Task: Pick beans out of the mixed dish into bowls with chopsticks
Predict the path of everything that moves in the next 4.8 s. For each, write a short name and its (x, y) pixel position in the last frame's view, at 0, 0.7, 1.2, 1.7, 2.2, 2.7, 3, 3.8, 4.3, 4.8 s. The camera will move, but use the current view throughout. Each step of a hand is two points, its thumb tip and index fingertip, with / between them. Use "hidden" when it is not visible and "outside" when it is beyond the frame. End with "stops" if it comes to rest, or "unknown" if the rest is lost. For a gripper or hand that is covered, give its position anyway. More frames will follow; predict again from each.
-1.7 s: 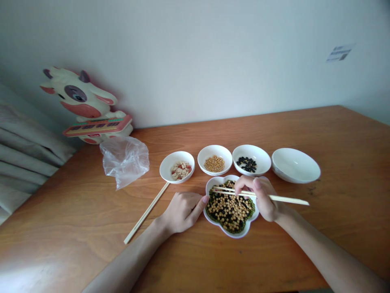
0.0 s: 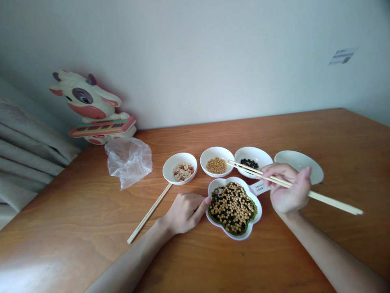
pair of wooden chopsticks: (292, 186) (266, 193) (263, 194) (264, 194) (267, 194) (267, 194) (271, 192) (266, 193) (266, 193) (270, 195)
right hand: (306, 165)/(264, 178) (262, 176)/(244, 198) (257, 177)/(241, 199) (259, 177)/(242, 199) (265, 176)/(245, 199) (263, 176)/(244, 199) (271, 173)/(248, 197) (262, 176)/(243, 199) (260, 177)/(243, 198) (267, 176)/(245, 199)

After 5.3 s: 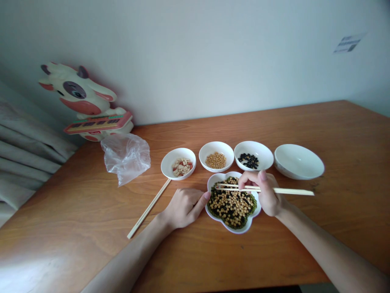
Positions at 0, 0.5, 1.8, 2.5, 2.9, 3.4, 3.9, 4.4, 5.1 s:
pair of wooden chopsticks: (265, 190) (265, 190) (262, 190) (264, 190) (264, 190) (273, 190) (275, 157) (288, 180) (280, 182)
right hand: (262, 173)/(242, 194) (260, 174)/(241, 194) (258, 173)/(240, 193) (260, 173)/(242, 194) (259, 174)/(242, 194) (270, 172)/(247, 193) (283, 137)/(251, 162) (290, 159)/(263, 189) (278, 161)/(260, 197)

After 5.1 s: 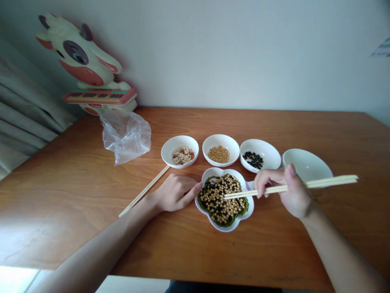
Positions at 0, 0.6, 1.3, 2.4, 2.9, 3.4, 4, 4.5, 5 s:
pair of wooden chopsticks: (288, 187) (277, 190) (287, 184) (292, 183) (278, 189) (270, 190) stops
right hand: (291, 164)/(262, 199) (274, 170)/(254, 200) (299, 160)/(262, 191) (303, 158)/(263, 185) (280, 166)/(252, 198) (270, 170)/(247, 200) stops

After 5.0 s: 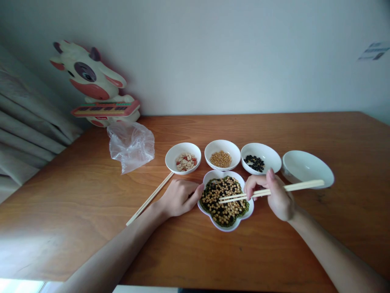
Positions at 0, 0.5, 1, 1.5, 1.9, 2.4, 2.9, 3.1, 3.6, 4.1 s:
pair of wooden chopsticks: (271, 191) (274, 190) (278, 189) (293, 174) (286, 183) (273, 193) (271, 192) (273, 190) (283, 172) (291, 186)
right hand: (271, 170)/(251, 202) (273, 168)/(253, 200) (281, 163)/(259, 198) (313, 154)/(270, 168) (290, 157)/(267, 193) (269, 170)/(253, 202) (267, 172)/(251, 203) (271, 168)/(253, 201) (297, 150)/(262, 168) (294, 165)/(265, 196)

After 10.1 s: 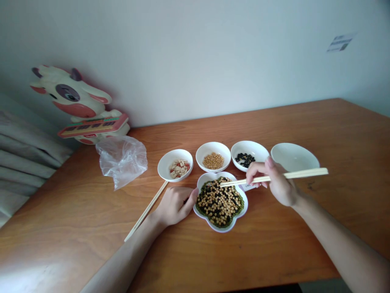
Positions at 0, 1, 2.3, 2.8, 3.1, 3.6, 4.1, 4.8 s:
pair of wooden chopsticks: (273, 177) (269, 182) (294, 169) (274, 180) (269, 182) (266, 183) stops
right hand: (269, 158)/(249, 187) (269, 164)/(247, 192) (308, 143)/(267, 167) (276, 157)/(254, 191) (269, 160)/(252, 193) (264, 163)/(249, 195) stops

